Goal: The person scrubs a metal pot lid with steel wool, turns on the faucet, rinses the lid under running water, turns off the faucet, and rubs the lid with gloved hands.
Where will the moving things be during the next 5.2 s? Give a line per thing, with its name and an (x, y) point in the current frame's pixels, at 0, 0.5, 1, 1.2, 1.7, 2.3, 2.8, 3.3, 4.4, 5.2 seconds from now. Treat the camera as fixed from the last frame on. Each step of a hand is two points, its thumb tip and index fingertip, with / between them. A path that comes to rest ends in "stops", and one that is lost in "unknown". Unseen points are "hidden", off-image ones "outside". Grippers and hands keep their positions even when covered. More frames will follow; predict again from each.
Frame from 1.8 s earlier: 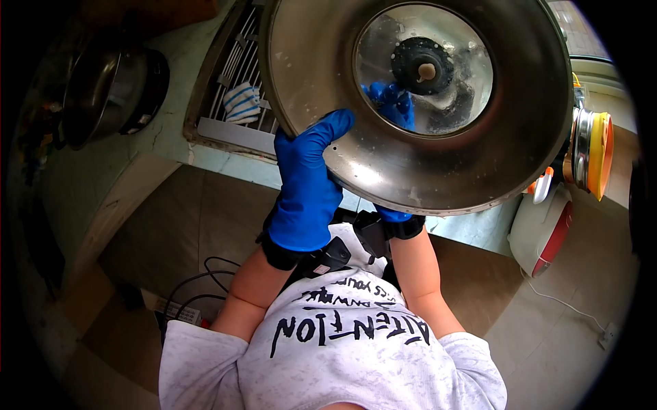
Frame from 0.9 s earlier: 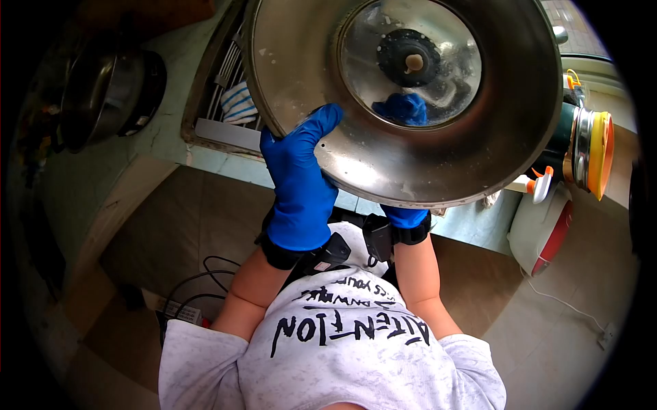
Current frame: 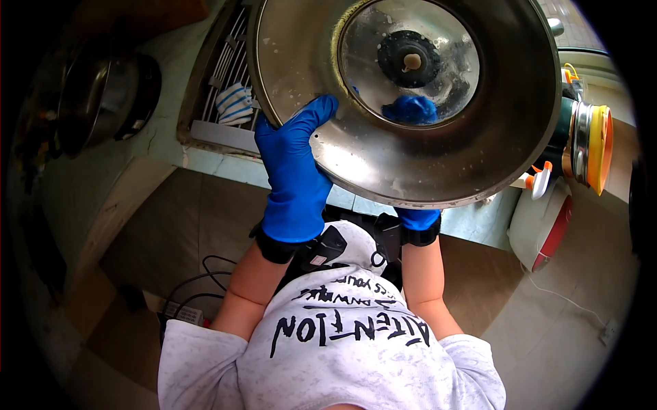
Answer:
steel pot lid with glass center: (408, 65) (409, 70) (401, 74) (393, 67) (407, 77) (407, 75) (402, 72) (405, 80) (399, 85) (384, 85)
left hand: (330, 102)/(312, 80) (324, 105)/(314, 82) (326, 103)/(308, 80) (325, 96)/(306, 78) (334, 99)/(315, 79) (330, 91)/(313, 70) (319, 89)/(304, 66) (318, 94)/(304, 68) (319, 95)/(304, 75) (314, 98)/(301, 79)
right hand: (415, 181)/(409, 161) (418, 176)/(404, 157) (384, 179)/(392, 156) (369, 184)/(368, 159) (405, 169)/(414, 144) (405, 174)/(418, 151) (425, 170)/(437, 149) (499, 166)/(494, 150) (443, 170)/(455, 150) (443, 158)/(455, 139)

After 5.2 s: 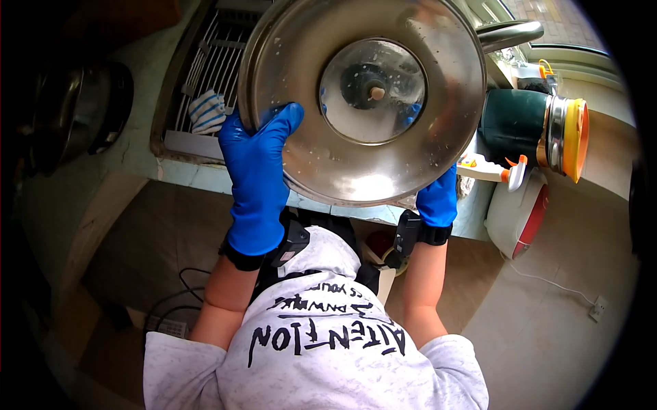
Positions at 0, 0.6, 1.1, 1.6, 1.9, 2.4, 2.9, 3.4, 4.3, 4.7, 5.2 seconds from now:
steel pot lid with glass center: (368, 92) (342, 96) (361, 100) (380, 116) (374, 119) (378, 120) (384, 112) (375, 101) (377, 104) stops
steel wool scrubber: hidden hidden hidden hidden hidden hidden hidden (395, 94) (381, 74) (361, 111) (364, 129)
left hand: (297, 107)/(282, 87) (274, 128)/(265, 113) (294, 128)/(288, 117) (301, 137)/(310, 135) (298, 141)/(305, 124) (301, 140)/(306, 132) (309, 133)/(315, 134) (313, 126)/(318, 136) (334, 129)/(322, 116) (343, 132)/(329, 123) (334, 127)/(330, 128)
right hand: (421, 159)/(432, 140) (414, 127)/(404, 120) (426, 126)/(417, 101) (418, 117)/(379, 89) (410, 122)/(376, 111) (407, 129)/(398, 122) (390, 92)/(400, 63) (401, 95)/(396, 70) (391, 83)/(389, 67) (378, 115)/(370, 93) (384, 130)/(372, 117)

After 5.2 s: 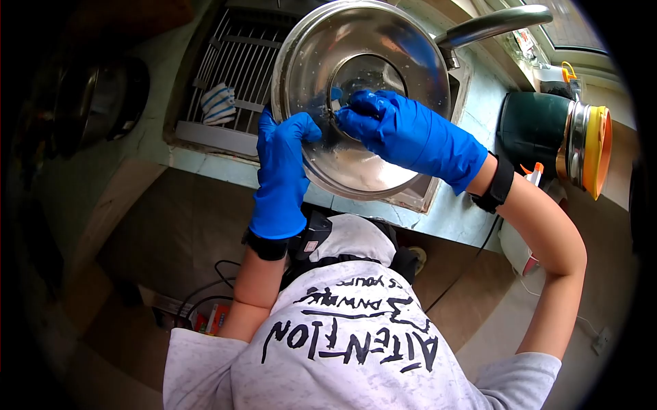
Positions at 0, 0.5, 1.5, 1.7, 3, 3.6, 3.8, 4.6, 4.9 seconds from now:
steel pot lid with glass center: (362, 97) (352, 95) (356, 112) (354, 112) (313, 93) (309, 96) (325, 95) (333, 97) (313, 85)
steel wool scrubber: (344, 123) (380, 76) (354, 148) (352, 85) (351, 134) (369, 108) (333, 150) (372, 55) (353, 128)
left hand: (312, 122)/(310, 122) (301, 124)/(294, 116) (293, 132)/(285, 117) (296, 135)/(285, 110) (267, 131)/(259, 112) (267, 132)/(261, 119) (282, 130)/(274, 115) (282, 130)/(282, 119) (274, 118)/(256, 98)
right hand: (367, 124)/(352, 111) (389, 73)/(388, 66) (378, 146)/(350, 146) (379, 99)/(342, 87) (372, 142)/(347, 119) (378, 110)/(370, 100) (332, 144)/(327, 127) (397, 68)/(376, 55) (366, 131)/(348, 115)

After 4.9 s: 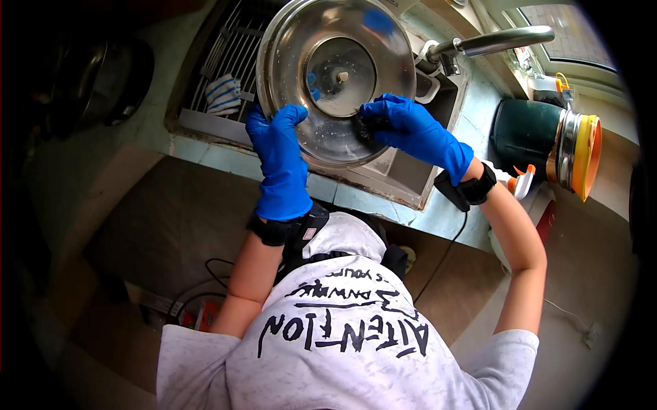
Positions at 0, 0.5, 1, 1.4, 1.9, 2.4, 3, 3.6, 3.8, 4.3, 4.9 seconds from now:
steel pot lid with glass center: (338, 79) (327, 84) (383, 97) (389, 96) (378, 111) (360, 106) (372, 115) (385, 114) (379, 105) (395, 100) (368, 95)
steel wool scrubber: (370, 123) (366, 160) stops
left hand: (297, 107)/(280, 87) (297, 105)/(276, 83) (368, 85)/(363, 71) (378, 85)/(372, 64) (368, 102)/(364, 78) (349, 98)/(347, 73) (369, 106)/(361, 72) (383, 107)/(377, 76) (375, 97)/(370, 68) (384, 76)/(384, 83) (345, 87)/(341, 82)
right hand: (382, 127)/(366, 110) (418, 120)/(423, 109) (457, 61)/(459, 60) (456, 69)/(462, 61) (457, 70)/(463, 66) (379, 76)/(375, 73) (375, 82)/(367, 80) (432, 87)/(422, 83) (458, 78)/(450, 73) (400, 113)/(398, 100) (381, 81)/(378, 72)

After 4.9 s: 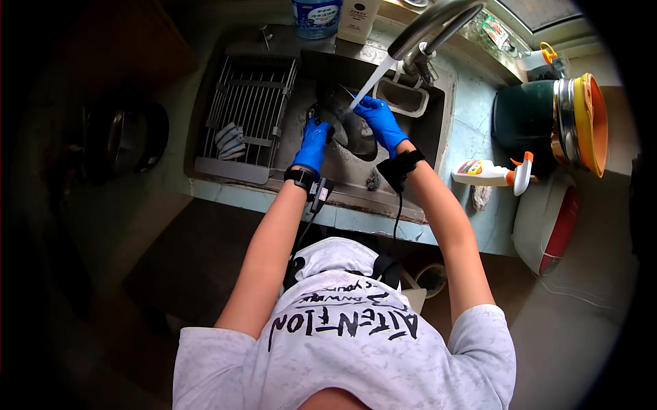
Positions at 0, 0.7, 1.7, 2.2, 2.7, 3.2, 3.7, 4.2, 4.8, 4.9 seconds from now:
steel pot lid with glass center: (348, 122) (338, 130) (354, 130) (351, 134) (363, 129) (380, 125) (352, 128) (356, 128) (344, 123) (343, 122)
left hand: (326, 118)/(324, 114) (320, 120)/(318, 121) (327, 114)/(339, 124) (323, 115)/(334, 123) (343, 117)/(342, 99) (360, 121)/(355, 113) (334, 123)/(330, 116) (320, 113)/(333, 119) (307, 105)/(321, 117) (306, 104)/(321, 115)
right hand: (353, 106)/(350, 99) (354, 121)/(349, 102) (376, 112)/(358, 115) (366, 112)/(350, 120) (376, 113)/(361, 112) (400, 114)/(385, 111) (391, 124)/(384, 121) (395, 123)/(389, 120) (376, 129)/(371, 127) (381, 131)/(375, 128)

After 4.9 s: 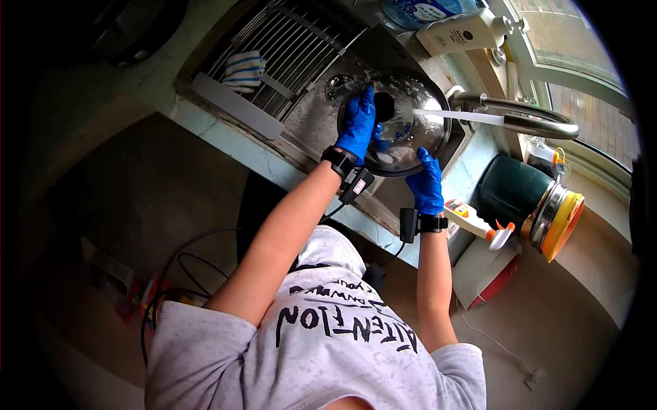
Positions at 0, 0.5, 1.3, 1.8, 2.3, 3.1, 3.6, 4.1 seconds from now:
steel pot lid with glass center: (396, 123) (404, 122) (405, 122) (398, 124) (385, 106) (395, 122) (399, 127) (408, 120)
left hand: (376, 86)/(380, 103) (400, 106)/(402, 102) (407, 101)/(400, 97) (383, 93)/(376, 81) (368, 91)/(355, 91) (386, 101)/(376, 98) (393, 114)/(375, 105) (396, 126)/(412, 110)
right hand: (423, 151)/(419, 145) (437, 153)/(433, 146) (433, 148)/(430, 140) (437, 122)/(430, 120) (412, 110)/(410, 104) (423, 117)/(423, 101) (423, 121)/(420, 116) (438, 109)/(435, 97)

